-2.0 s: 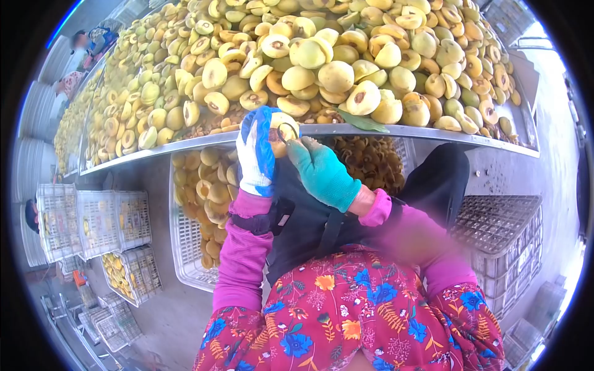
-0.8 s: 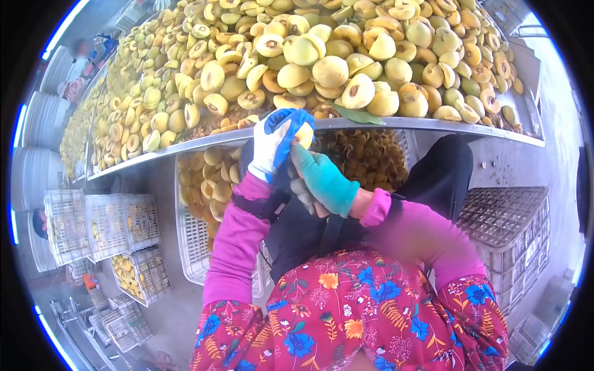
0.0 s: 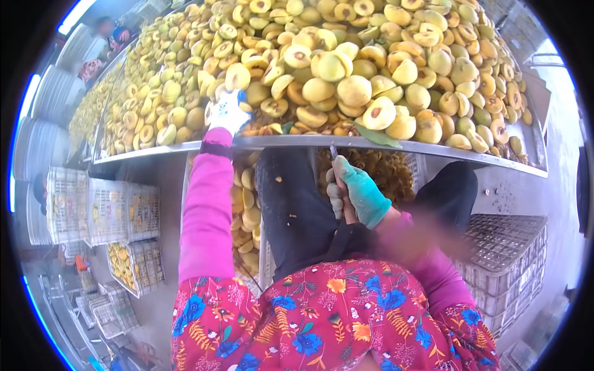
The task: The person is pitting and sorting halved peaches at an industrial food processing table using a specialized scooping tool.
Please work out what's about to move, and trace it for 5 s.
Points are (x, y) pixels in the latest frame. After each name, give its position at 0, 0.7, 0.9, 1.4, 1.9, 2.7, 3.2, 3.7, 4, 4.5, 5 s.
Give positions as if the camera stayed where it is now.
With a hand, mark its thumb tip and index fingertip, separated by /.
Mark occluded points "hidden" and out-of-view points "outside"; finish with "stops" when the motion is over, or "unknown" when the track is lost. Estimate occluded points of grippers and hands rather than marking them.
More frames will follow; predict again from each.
metal pitting scoop with wooden handle: (338, 169) (306, 142) (310, 146) (311, 176) (311, 179) (297, 137) (307, 141) (317, 179) (317, 204) (352, 189) (321, 127)
yellow peach half: (257, 112) (305, 128) (312, 131) (311, 146) (291, 153) hidden hidden hidden hidden hidden hidden
yellow peach half: (275, 107) (275, 107) (275, 107) (275, 107) (275, 107) (289, 123) (306, 129) (318, 161) (316, 182) hidden hidden
left hand: (249, 113)/(242, 96) (301, 123)/(298, 111) (299, 113)/(309, 114) (301, 129)/(313, 130) (279, 141)/(287, 140) (291, 112)/(289, 100) (300, 115)/(306, 112) (313, 145)/(320, 144) (312, 155)/(326, 170) (312, 105)/(296, 83) (308, 114)/(307, 98)
right hand: (341, 157)/(334, 179) (306, 145)/(312, 153) (310, 146)/(305, 160) (311, 157)/(304, 184) (326, 165)/(330, 196) (301, 142)/(309, 143) (305, 149)/(312, 155) (318, 172)/(309, 195) (320, 185)/(312, 214) (353, 172)/(348, 192) (326, 133)/(332, 142)

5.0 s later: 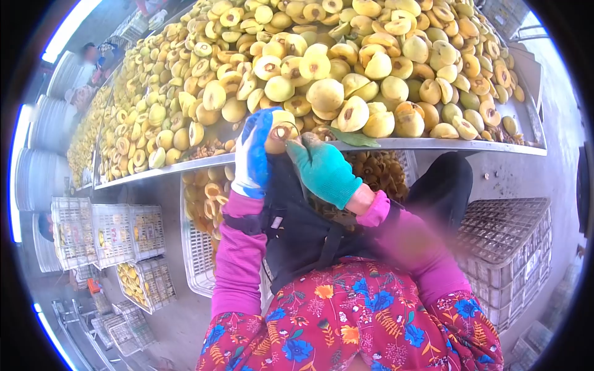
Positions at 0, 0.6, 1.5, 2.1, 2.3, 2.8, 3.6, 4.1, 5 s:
metal pitting scoop with wooden handle: (289, 138) (298, 152) (290, 191) (318, 141) (301, 149) (295, 154) (292, 183) (283, 206) (277, 154)
yellow peach half: (280, 131) (298, 140) (285, 158) hidden hidden hidden hidden hidden hidden
yellow peach half: (288, 125) (288, 125) (288, 125) (276, 123) (277, 133) (293, 144) (297, 156) (239, 181) hidden
left hand: (274, 127)/(273, 110) (289, 125)/(291, 122) (270, 152)/(280, 145) (278, 124)/(272, 110) (269, 134)/(267, 124) (279, 132)/(285, 124) (284, 144)/(290, 137) (233, 173)/(232, 167) (254, 136)/(255, 125)
right hand: (293, 144)/(303, 151) (296, 156)/(294, 165) (296, 174)/(293, 202) (319, 148)/(315, 163) (299, 152)/(304, 155) (296, 163)/(301, 166) (295, 166)/(289, 194) (291, 191)/(297, 222) (278, 158)/(285, 161)

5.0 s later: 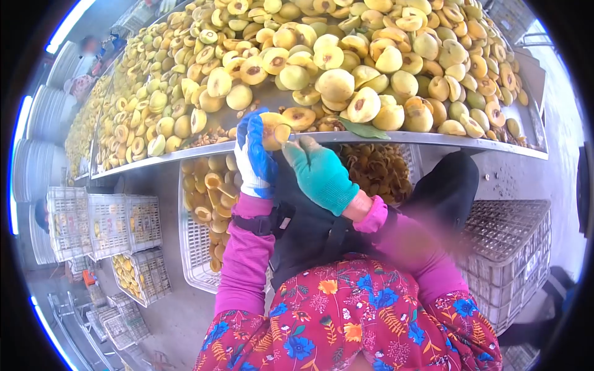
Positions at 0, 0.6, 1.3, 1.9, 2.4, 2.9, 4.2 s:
metal pitting scoop with wooden handle: (286, 141) (289, 168) (343, 157) (325, 126) (305, 140) (306, 148) (347, 139)
yellow peach half: (274, 131) (292, 150) hidden hidden hidden hidden hidden
yellow peach half: (299, 118) (299, 118) (299, 115) (300, 113) (306, 130) (306, 136) hidden
left hand: (263, 122)/(263, 111) (275, 128)/(293, 131) (307, 115)/(287, 103) (300, 108)/(296, 97) (286, 117)/(294, 114) (289, 126)/(295, 120) (308, 97)/(293, 94)
right hand: (288, 146)/(294, 150) (286, 159)/(285, 188) (345, 147)/(334, 171) (321, 127)/(319, 136) (302, 146)/(302, 158) (307, 153)/(301, 163) (348, 135)/(338, 153)

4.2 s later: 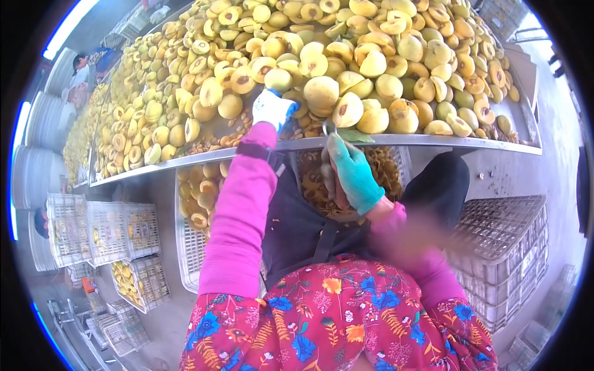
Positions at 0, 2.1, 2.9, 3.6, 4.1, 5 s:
metal pitting scoop with wooden handle: (329, 144) (292, 196) (292, 137) (283, 154) (286, 188) (301, 166)
yellow peach half: (295, 102) (211, 205) hidden hidden hidden hidden
yellow peach half: hidden (269, 112) (279, 129) (282, 145) (290, 161) hidden
yellow peach half: (230, 106) (230, 106) (230, 106) (230, 106) (230, 106) (233, 121)
left hand: (295, 105)/(281, 102) (215, 194)/(207, 189) (282, 121)/(284, 110) (276, 130)/(283, 125) (283, 136)/(297, 140) (230, 127)/(228, 124)
right hand: (330, 140)/(322, 158) (296, 180)/(296, 209) (295, 144)/(305, 147) (283, 161)/(282, 170) (290, 162)/(283, 194) (302, 156)/(299, 182)

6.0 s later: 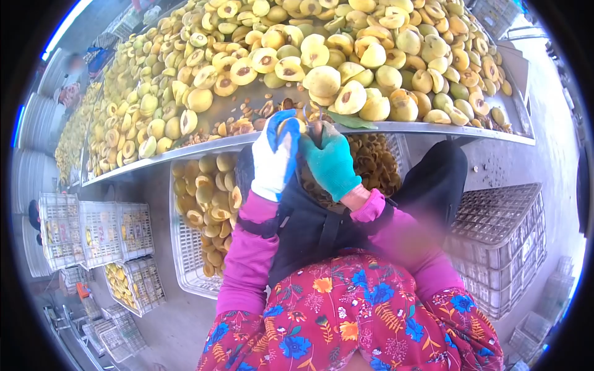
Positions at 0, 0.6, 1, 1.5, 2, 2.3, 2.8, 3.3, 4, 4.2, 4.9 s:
metal pitting scoop with wooden handle: (316, 128) (293, 139) (291, 145) (296, 166) (321, 181) (335, 173) (313, 125) (301, 132) (314, 145) (308, 141) (308, 158)
yellow peach half: (322, 81) (322, 81) (322, 81) (322, 81) (322, 81) (330, 80) (297, 116) (298, 121) (291, 126) (301, 132) (308, 137)
left hand: (293, 125)/(290, 115) (276, 121)/(280, 112) (277, 123)/(283, 117) (281, 120)/(289, 116) (224, 174)/(215, 171) (330, 92)/(318, 63) (300, 110)/(302, 96) (290, 114)/(290, 105) (283, 120)/(285, 107) (286, 121)/(287, 110) (301, 125)/(300, 119)
right hand: (299, 134)/(310, 138) (295, 145)/(294, 157) (292, 141)/(287, 170) (298, 142)/(293, 178) (319, 169)/(320, 194) (336, 164)/(331, 183) (316, 135)/(320, 137) (298, 142)/(296, 147) (311, 148)/(309, 158) (309, 148)/(308, 159) (310, 147)/(301, 173)

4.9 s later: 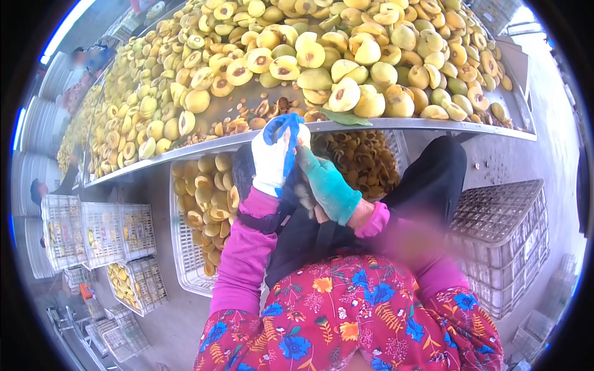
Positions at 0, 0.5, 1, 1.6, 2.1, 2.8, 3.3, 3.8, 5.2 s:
metal pitting scoop with wooden handle: (301, 156) (294, 172) (318, 172) (296, 123) (300, 131) (305, 153) (308, 163) (292, 185) (293, 132)
yellow peach half: (285, 68) (285, 68) (285, 68) (289, 118) (296, 122) (308, 133) (314, 139) (240, 171) hidden
left hand: (293, 123)/(293, 117) (284, 131)/(297, 131) (274, 74)/(267, 54) (278, 108)/(278, 101) (284, 115)/(286, 107) (297, 119)/(301, 114) (307, 116)/(320, 128) (238, 169)/(235, 152) (280, 120)/(280, 105)
right hand: (302, 145)/(294, 171) (298, 152)/(294, 185) (319, 158)/(315, 180) (299, 129)/(302, 137) (304, 138)/(295, 153) (309, 147)/(307, 173) (313, 143)/(304, 173) (302, 164)/(301, 196) (297, 133)/(291, 152)

